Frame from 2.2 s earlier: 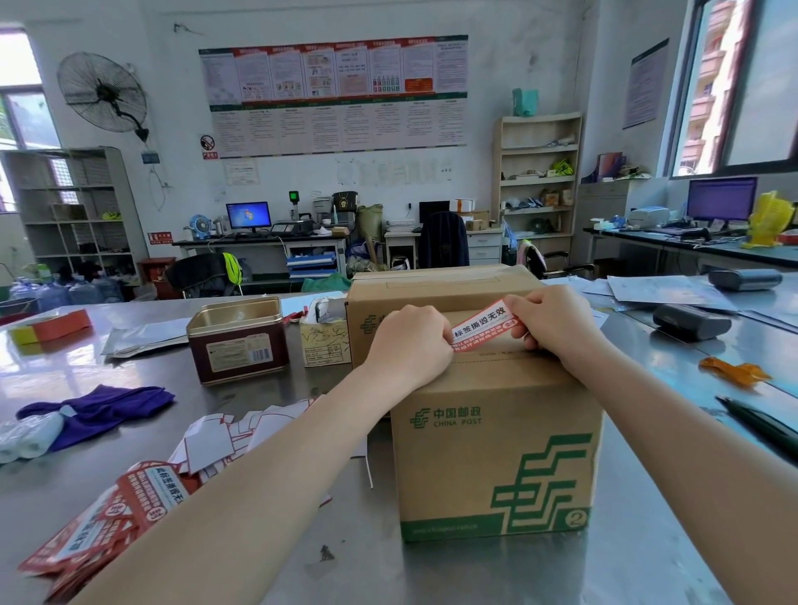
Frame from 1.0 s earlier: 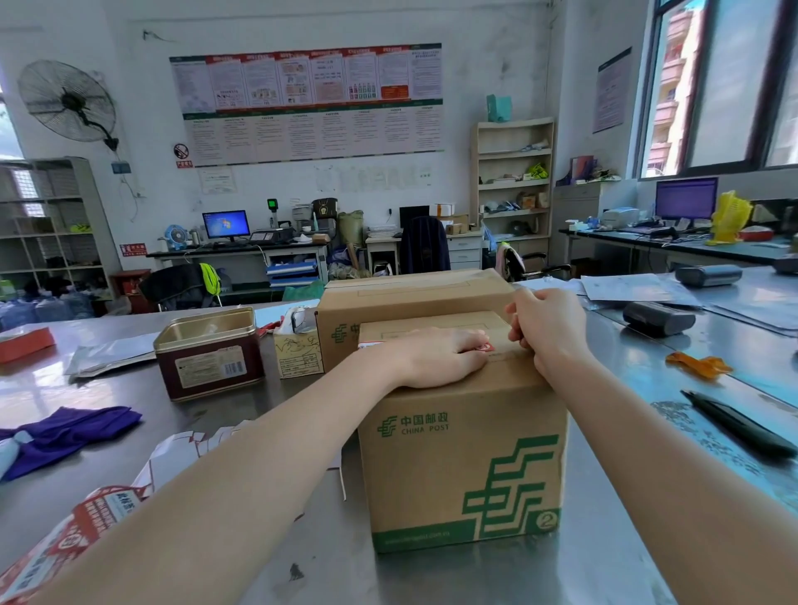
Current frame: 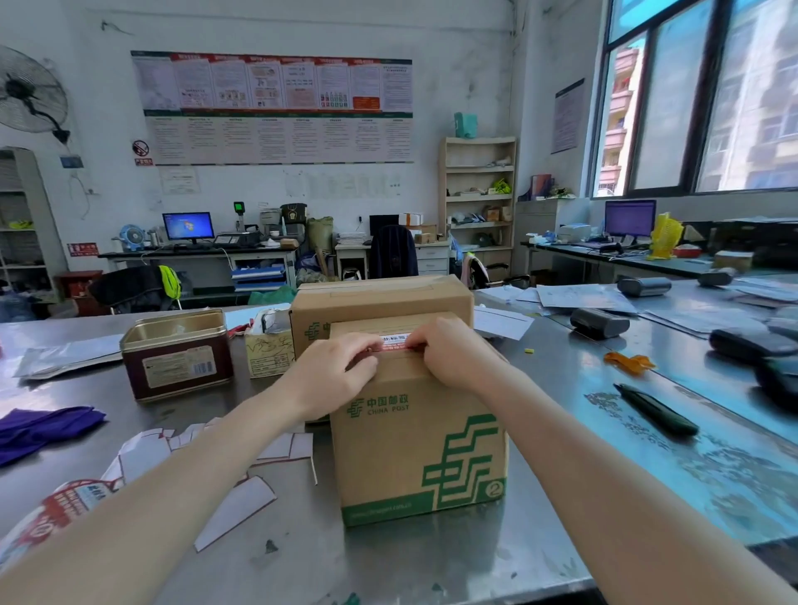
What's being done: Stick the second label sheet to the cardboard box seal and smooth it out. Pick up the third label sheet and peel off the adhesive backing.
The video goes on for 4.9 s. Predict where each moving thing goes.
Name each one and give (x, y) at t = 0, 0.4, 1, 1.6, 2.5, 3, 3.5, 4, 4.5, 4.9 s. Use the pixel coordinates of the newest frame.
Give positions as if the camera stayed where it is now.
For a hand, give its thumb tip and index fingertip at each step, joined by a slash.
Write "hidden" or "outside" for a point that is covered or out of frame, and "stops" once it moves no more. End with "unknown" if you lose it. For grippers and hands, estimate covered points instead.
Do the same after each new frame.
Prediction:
red and white seal label: hidden hidden hidden (93, 508) (129, 487) (249, 432) (259, 454) (218, 453) stops
left hand: (379, 355)/(388, 341) (270, 374)/(279, 350) (105, 478)/(115, 454) (89, 502)/(71, 468) (111, 461)/(117, 434) (220, 443)/(228, 454) (224, 470)/(235, 488) (211, 458)/(232, 468) (218, 461)/(237, 468) (221, 463)/(236, 474)
right hand: (433, 343)/(402, 353) (300, 397)/(267, 393) (169, 504)/(153, 505) (115, 525)/(112, 514) (170, 471)/(165, 466) (273, 419)/(275, 406) (284, 421)/(276, 409) (231, 456)/(222, 449) (232, 458)/(225, 453) (230, 463)/(226, 461)

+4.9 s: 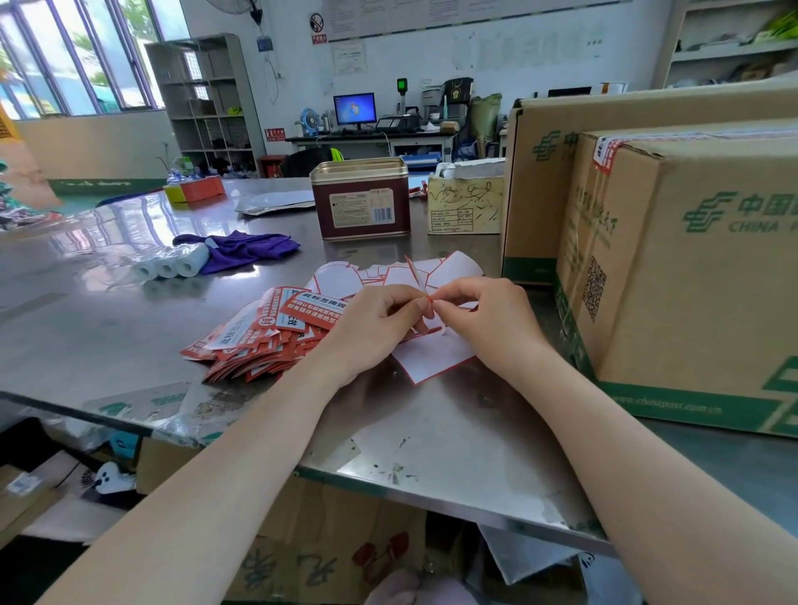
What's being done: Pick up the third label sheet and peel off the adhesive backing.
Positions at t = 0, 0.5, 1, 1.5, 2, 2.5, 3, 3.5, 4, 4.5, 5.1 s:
red and white seal label: (419, 284) (418, 283) (414, 287) (415, 284) (436, 278) (443, 270) (463, 266) (472, 260) (488, 248) (438, 274) (437, 271)
white label backing paper: hidden hidden hidden hidden hidden (402, 280) (418, 302) (418, 313) (410, 309) (418, 312) (418, 312)
left hand: (423, 293)/(436, 311) (422, 296)/(438, 311) (427, 297)/(438, 316) (424, 300)/(435, 319) (419, 296)/(431, 316) (372, 271)/(387, 294) (392, 286)/(386, 317) (376, 290)/(369, 317) (375, 304)/(359, 317) (411, 285)/(403, 256) (394, 257)/(385, 256)
right hand: (434, 296)/(426, 295) (432, 295)/(424, 292) (436, 298)/(424, 299) (431, 301)/(421, 300) (446, 287)/(437, 295) (468, 259)/(461, 265) (493, 242)/(479, 241) (504, 226)/(492, 226) (523, 232)/(514, 218) (449, 276)/(428, 264) (463, 259)/(482, 244)

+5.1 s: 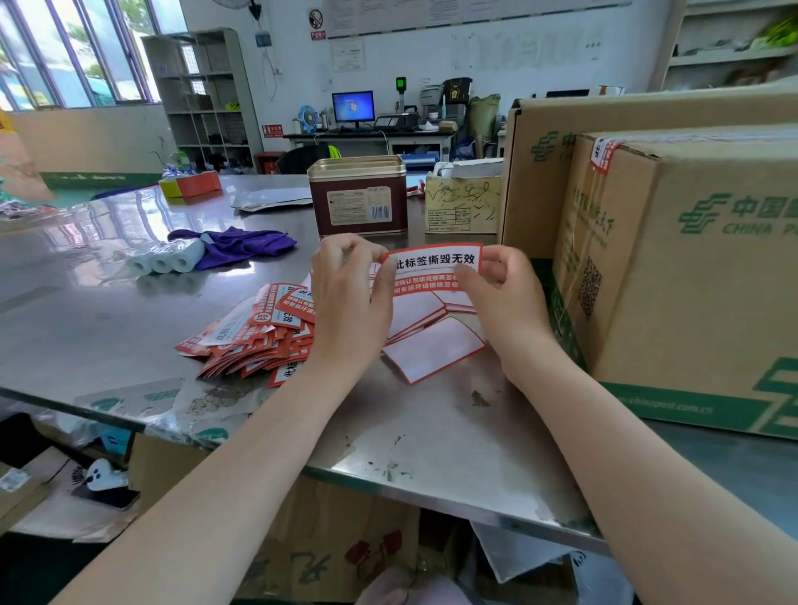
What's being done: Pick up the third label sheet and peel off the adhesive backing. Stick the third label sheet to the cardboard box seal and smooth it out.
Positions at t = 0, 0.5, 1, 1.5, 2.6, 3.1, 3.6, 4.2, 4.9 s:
red and white seal label: (434, 269) (418, 279) (463, 166) outside outside outside outside outside outside
left hand: (391, 255)/(382, 254) (376, 266)/(367, 274) (346, 273)/(341, 276) (499, 71)/(489, 110) outside outside outside outside outside
right hand: (460, 258)/(479, 244) (458, 258)/(457, 277) (497, 120)/(504, 153) outside/(764, 2) outside outside outside outside outside

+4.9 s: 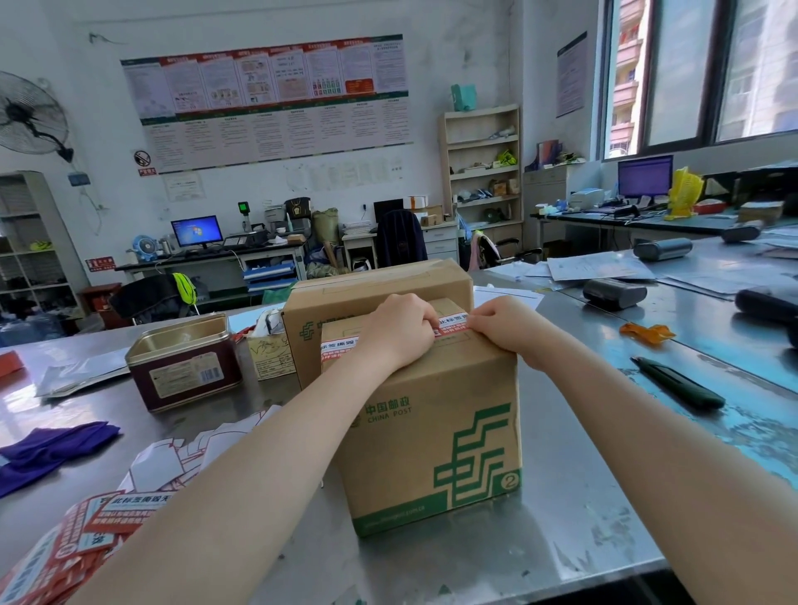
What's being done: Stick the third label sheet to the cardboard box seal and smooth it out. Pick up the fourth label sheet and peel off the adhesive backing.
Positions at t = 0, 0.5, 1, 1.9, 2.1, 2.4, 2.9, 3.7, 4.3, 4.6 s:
red and white seal label: (455, 323) (429, 327) (463, 312) stops
left hand: (420, 318)/(441, 325) (375, 323)/(402, 323) (198, 391)/(220, 390) (148, 522)/(140, 451) (151, 520)/(150, 452) (152, 519)/(156, 456) (152, 518)/(154, 456) (134, 519)/(137, 466) (129, 517)/(139, 465) (113, 473)/(126, 458)
right hand: (468, 316)/(471, 332) (448, 316)/(429, 320) (224, 387)/(215, 395) (190, 491)/(184, 499) (189, 485)/(185, 493) (179, 493)/(174, 497) (181, 493)/(176, 497) (134, 524)/(158, 487) (138, 531)/(151, 489) (136, 524)/(158, 490)

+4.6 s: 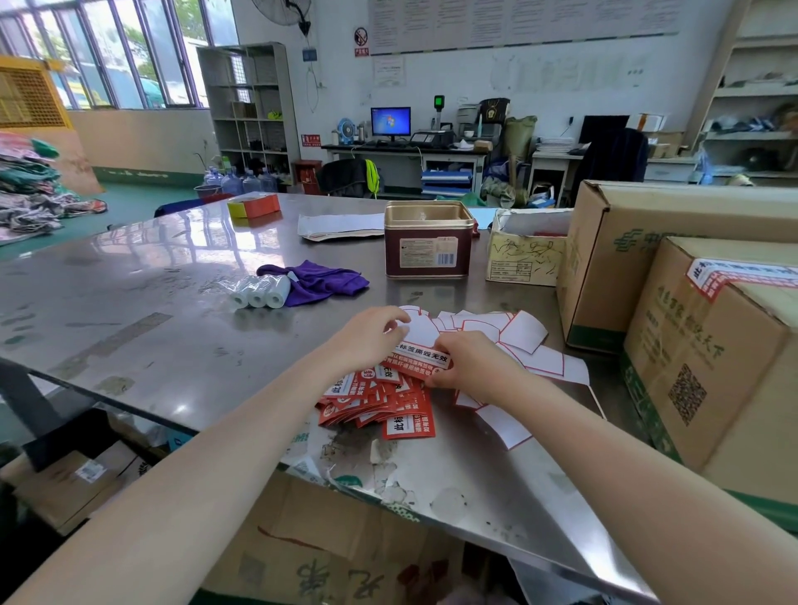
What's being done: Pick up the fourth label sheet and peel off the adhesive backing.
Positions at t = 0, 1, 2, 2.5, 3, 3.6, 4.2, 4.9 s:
red and white seal label: hidden hidden (471, 342) (498, 330) (545, 350) (566, 361) (571, 366) (525, 354)
red and white seal label: (418, 359) (455, 329) (440, 340) (411, 355) stops
left hand: (408, 323)/(410, 313) (446, 348)/(449, 349) (435, 348)/(444, 347) (404, 353)/(401, 332) (508, 328)/(509, 338) (535, 380)/(538, 366) (536, 379)/(539, 365) (525, 361)/(520, 342)
right hand: (421, 375)/(433, 352) (439, 360)/(449, 361) (472, 360)/(457, 365) (526, 345)/(513, 340) (583, 340)/(565, 336) (598, 341)/(591, 334) (599, 347)/(588, 336) (535, 365)/(527, 353)

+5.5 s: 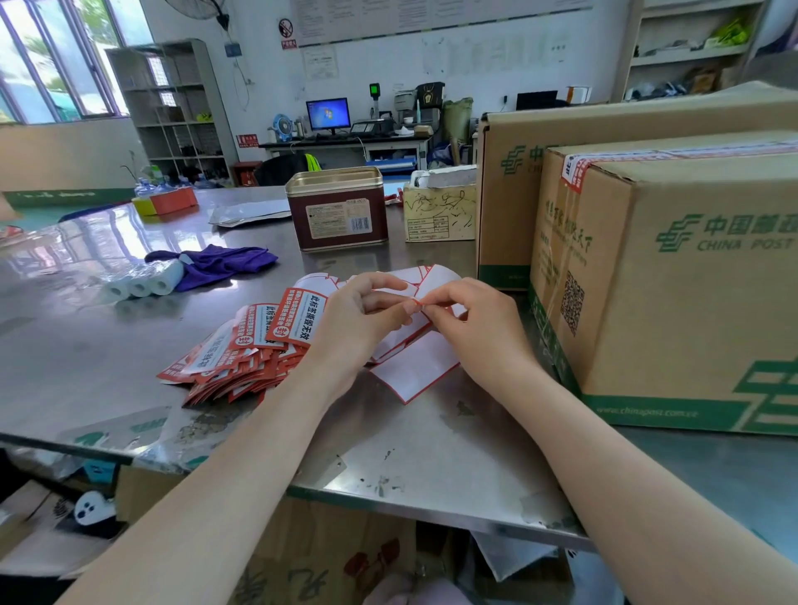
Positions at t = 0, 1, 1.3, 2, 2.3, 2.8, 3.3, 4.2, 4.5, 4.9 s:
red and white seal label: (416, 297) (417, 299) (415, 292) (438, 275) (438, 276) (440, 273) (445, 288) (434, 299) (471, 285) (441, 288)
white label backing paper: hidden hidden hidden hidden hidden hidden hidden (397, 323) (414, 329) (426, 321)
left hand: (419, 297)/(410, 279) (417, 302)/(412, 283) (415, 303)/(411, 283) (418, 307)/(419, 289) (421, 309)/(420, 290) (421, 309)/(425, 291) (412, 298)/(424, 294) (379, 307)/(388, 313) (380, 314)/(383, 318) (411, 301)/(408, 281)
right hand: (430, 297)/(418, 294) (430, 301)/(418, 290) (424, 302)/(415, 296) (411, 309)/(419, 305) (414, 304)/(420, 306) (423, 299)/(425, 305) (426, 292)/(420, 293) (467, 256)/(457, 263) (500, 244)/(491, 258) (467, 258)/(462, 268)

